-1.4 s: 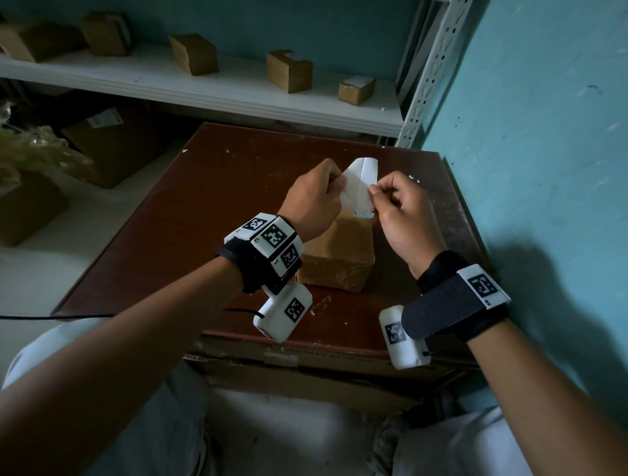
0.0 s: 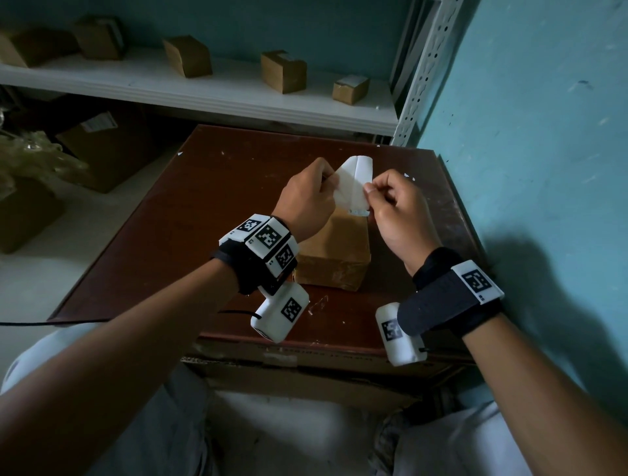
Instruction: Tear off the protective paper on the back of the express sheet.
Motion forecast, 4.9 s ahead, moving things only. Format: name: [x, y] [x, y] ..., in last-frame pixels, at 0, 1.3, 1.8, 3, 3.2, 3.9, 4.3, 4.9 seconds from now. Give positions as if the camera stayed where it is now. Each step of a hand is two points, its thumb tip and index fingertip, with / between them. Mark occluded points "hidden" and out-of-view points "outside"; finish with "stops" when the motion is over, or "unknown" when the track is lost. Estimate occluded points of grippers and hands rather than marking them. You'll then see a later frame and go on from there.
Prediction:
left hand: [334, 176]/[336, 182] [334, 173]/[336, 180] [333, 172]/[335, 179] [329, 170]/[333, 177] [329, 171]/[332, 177] [324, 170]/[329, 175] stops

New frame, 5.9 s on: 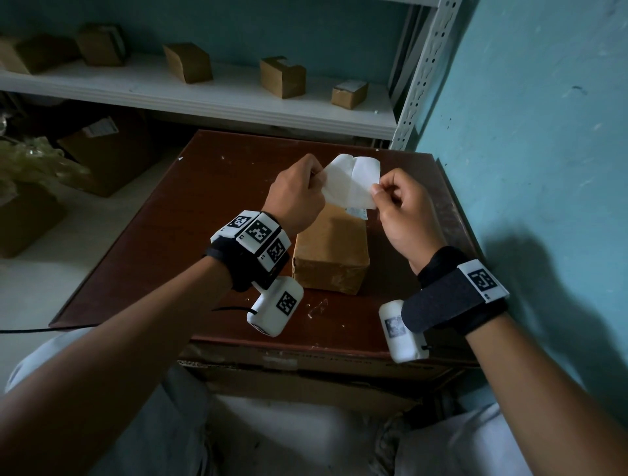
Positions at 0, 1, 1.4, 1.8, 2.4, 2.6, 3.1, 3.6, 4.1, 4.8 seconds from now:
left hand: [320, 172]/[323, 178] [317, 171]/[321, 177] [316, 173]/[320, 176] [314, 173]/[320, 176] [312, 173]/[319, 177] [312, 172]/[318, 176] [312, 171]/[318, 175] [311, 171]/[317, 174] stops

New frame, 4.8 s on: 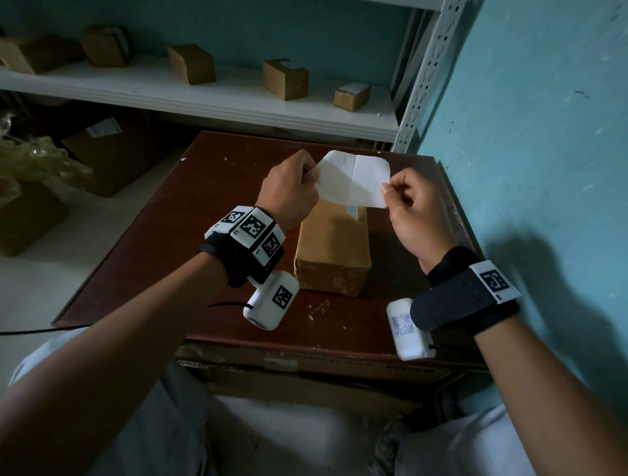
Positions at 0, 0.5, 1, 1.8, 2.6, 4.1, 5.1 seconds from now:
left hand: [310, 170]/[316, 173] [309, 168]/[315, 172] [308, 169]/[314, 173] [306, 168]/[312, 172] [303, 166]/[309, 170] [298, 165]/[306, 168] [296, 163]/[303, 167]

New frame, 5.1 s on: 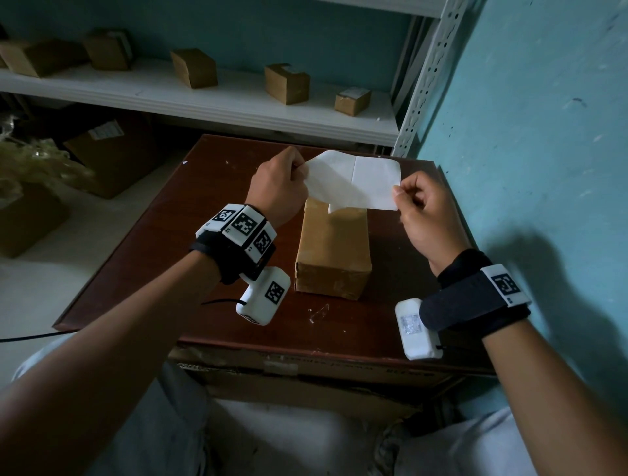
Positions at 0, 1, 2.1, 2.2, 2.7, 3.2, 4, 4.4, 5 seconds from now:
left hand: [298, 168]/[305, 171] [296, 166]/[303, 170] [293, 165]/[300, 168] [292, 165]/[300, 167] [292, 165]/[299, 166] [292, 161]/[299, 165] [289, 163]/[296, 165] stops

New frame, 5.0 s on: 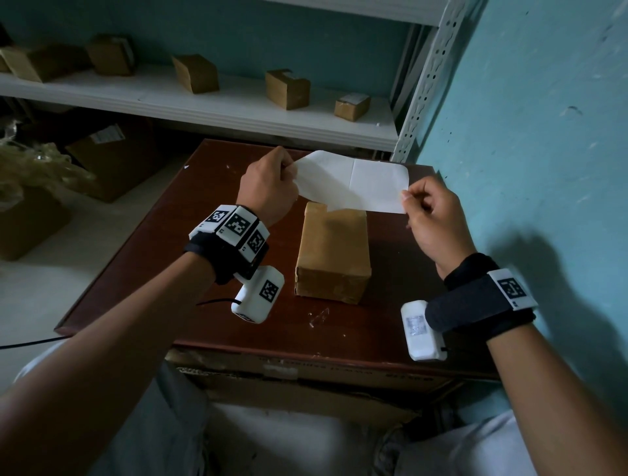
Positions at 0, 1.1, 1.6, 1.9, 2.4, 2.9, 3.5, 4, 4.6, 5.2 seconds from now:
left hand: [286, 169]/[292, 170] [281, 170]/[289, 171] [280, 169]/[287, 170] [278, 171]/[287, 173] [276, 172]/[286, 173] [276, 170]/[285, 172] [276, 169]/[283, 171] [273, 168]/[281, 169] stops

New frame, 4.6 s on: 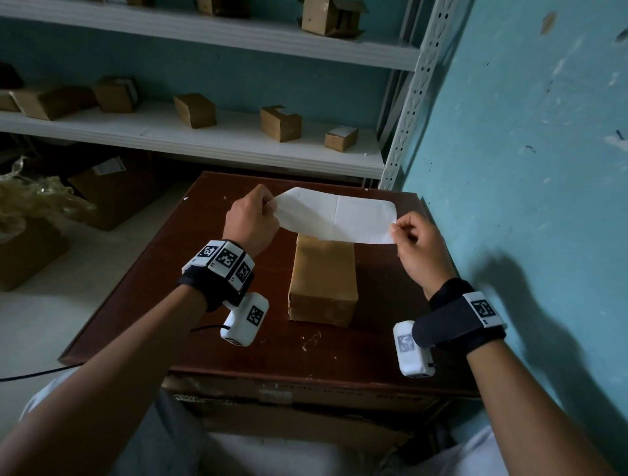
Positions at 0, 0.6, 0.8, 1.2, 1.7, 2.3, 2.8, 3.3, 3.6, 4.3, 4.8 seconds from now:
white express label with backing paper: [335, 218] [335, 219] [331, 224] [329, 226] stops
left hand: [265, 204]/[273, 205] [263, 203]/[271, 204] [262, 206]/[269, 207] [260, 208]/[268, 210] [261, 210]/[267, 213] [260, 209]/[266, 212] [259, 214]/[265, 217] [260, 212]/[264, 216] stops
right hand: [393, 225]/[393, 229] [393, 227]/[392, 231] [388, 232]/[388, 238] [386, 235]/[385, 242] [387, 235]/[387, 243] [387, 236]/[386, 245] stops

